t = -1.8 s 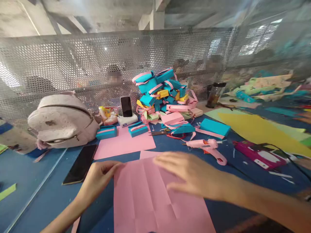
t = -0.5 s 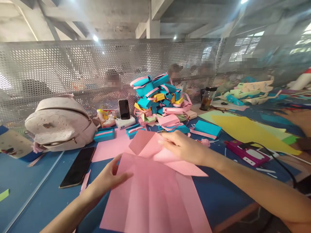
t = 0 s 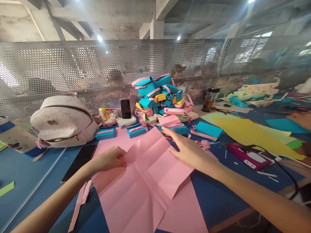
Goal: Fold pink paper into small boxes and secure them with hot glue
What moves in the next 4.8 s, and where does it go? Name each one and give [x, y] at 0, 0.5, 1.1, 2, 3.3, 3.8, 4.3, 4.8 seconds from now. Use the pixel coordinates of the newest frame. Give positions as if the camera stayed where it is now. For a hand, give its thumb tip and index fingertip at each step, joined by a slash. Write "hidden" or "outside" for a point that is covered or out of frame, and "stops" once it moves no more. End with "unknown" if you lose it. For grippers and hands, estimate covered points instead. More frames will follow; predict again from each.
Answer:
creased pink paper sheet: [143, 178] [146, 191] [150, 198] [145, 195] [146, 188] [146, 187] [145, 186] [142, 186]
left hand: [125, 164]/[120, 165] [133, 162]/[134, 160] [135, 179]/[143, 169] unknown
right hand: [171, 146]/[162, 129] [152, 157]/[148, 154] [151, 185]/[148, 163] outside/[152, 200] [170, 229]/[154, 184] [201, 226]/[186, 183] [195, 192]/[182, 182] [157, 190]/[146, 182]

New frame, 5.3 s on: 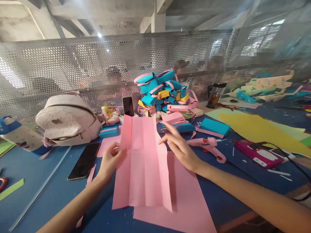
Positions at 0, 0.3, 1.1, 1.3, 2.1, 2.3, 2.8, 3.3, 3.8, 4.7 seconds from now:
creased pink paper sheet: [143, 162] [147, 164] [150, 163] [148, 164] [152, 163] [151, 166] [144, 174] [147, 184] [146, 193] [154, 192]
left hand: [129, 148]/[124, 151] [131, 154]/[129, 153] [134, 161]/[132, 155] [134, 161]/[131, 160] [133, 161]/[134, 151] [133, 162]/[133, 152] [131, 157]/[124, 150] [137, 167]/[136, 154] [135, 169]/[133, 167] [140, 169]/[136, 170]
right hand: [167, 141]/[160, 145] [162, 149]/[160, 132] [163, 151]/[163, 150] [162, 154]/[164, 153] unknown

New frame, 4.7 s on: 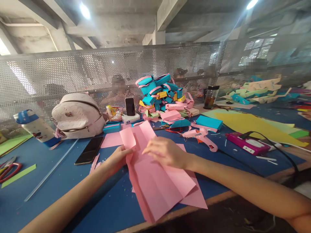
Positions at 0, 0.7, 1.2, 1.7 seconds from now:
creased pink paper sheet: [150, 168] [145, 162] [141, 164] [144, 172]
left hand: [138, 150]/[135, 152] [134, 147]/[132, 148] [131, 146]/[129, 149] unknown
right hand: [150, 153]/[144, 152] [150, 142]/[148, 142] [150, 144]/[150, 144] [144, 148]/[143, 149]

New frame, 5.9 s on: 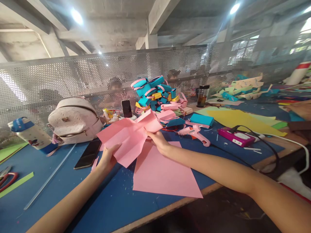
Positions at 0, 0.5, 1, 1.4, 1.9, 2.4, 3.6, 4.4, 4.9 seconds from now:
creased pink paper sheet: [130, 136] [131, 136] [130, 134] [131, 128] [132, 162] [135, 163] [138, 149] [144, 155] [135, 133]
right hand: [144, 131]/[145, 129] [144, 133]/[145, 130] [145, 133]/[145, 130] [145, 132]/[147, 133] [139, 139]/[140, 137] [139, 139]/[140, 136] [133, 145]/[132, 147] [130, 148]/[124, 153] [124, 132]/[129, 144]

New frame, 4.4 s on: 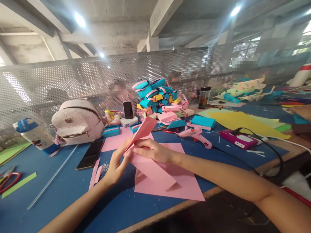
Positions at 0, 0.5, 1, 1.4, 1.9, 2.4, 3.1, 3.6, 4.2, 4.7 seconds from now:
creased pink paper sheet: [146, 157] [137, 135] [134, 133] [128, 131] [127, 133] [129, 121] [122, 132] [109, 135] [106, 133] [124, 140]
left hand: [130, 152]/[134, 139] [131, 148]/[126, 130] [130, 151]/[113, 123] [124, 143]/[113, 123] [125, 147]/[114, 127] [132, 148]/[111, 124] [129, 144]/[118, 131] [127, 143]/[122, 136] [131, 146]/[124, 133] [117, 142]/[115, 131]
right hand: [133, 149]/[127, 155] [127, 134]/[132, 145] unknown

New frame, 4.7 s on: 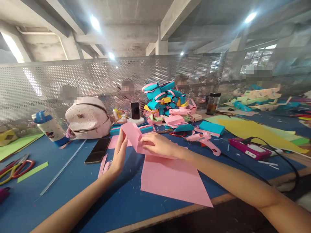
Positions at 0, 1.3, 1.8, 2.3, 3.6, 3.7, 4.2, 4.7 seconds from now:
creased pink paper sheet: [134, 137] [152, 141] [146, 134] [140, 131] [130, 131] [129, 129] [135, 126] [129, 129]
left hand: [127, 139]/[125, 128] [144, 151]/[135, 133] [148, 154]/[133, 129] [128, 139]/[126, 128] unknown
right hand: [144, 146]/[137, 146] [145, 144]/[145, 144] [145, 146]/[147, 146] [147, 143]/[148, 143] [149, 142]/[146, 136] [146, 145]/[144, 133] [143, 149]/[149, 123] [146, 141]/[145, 128]

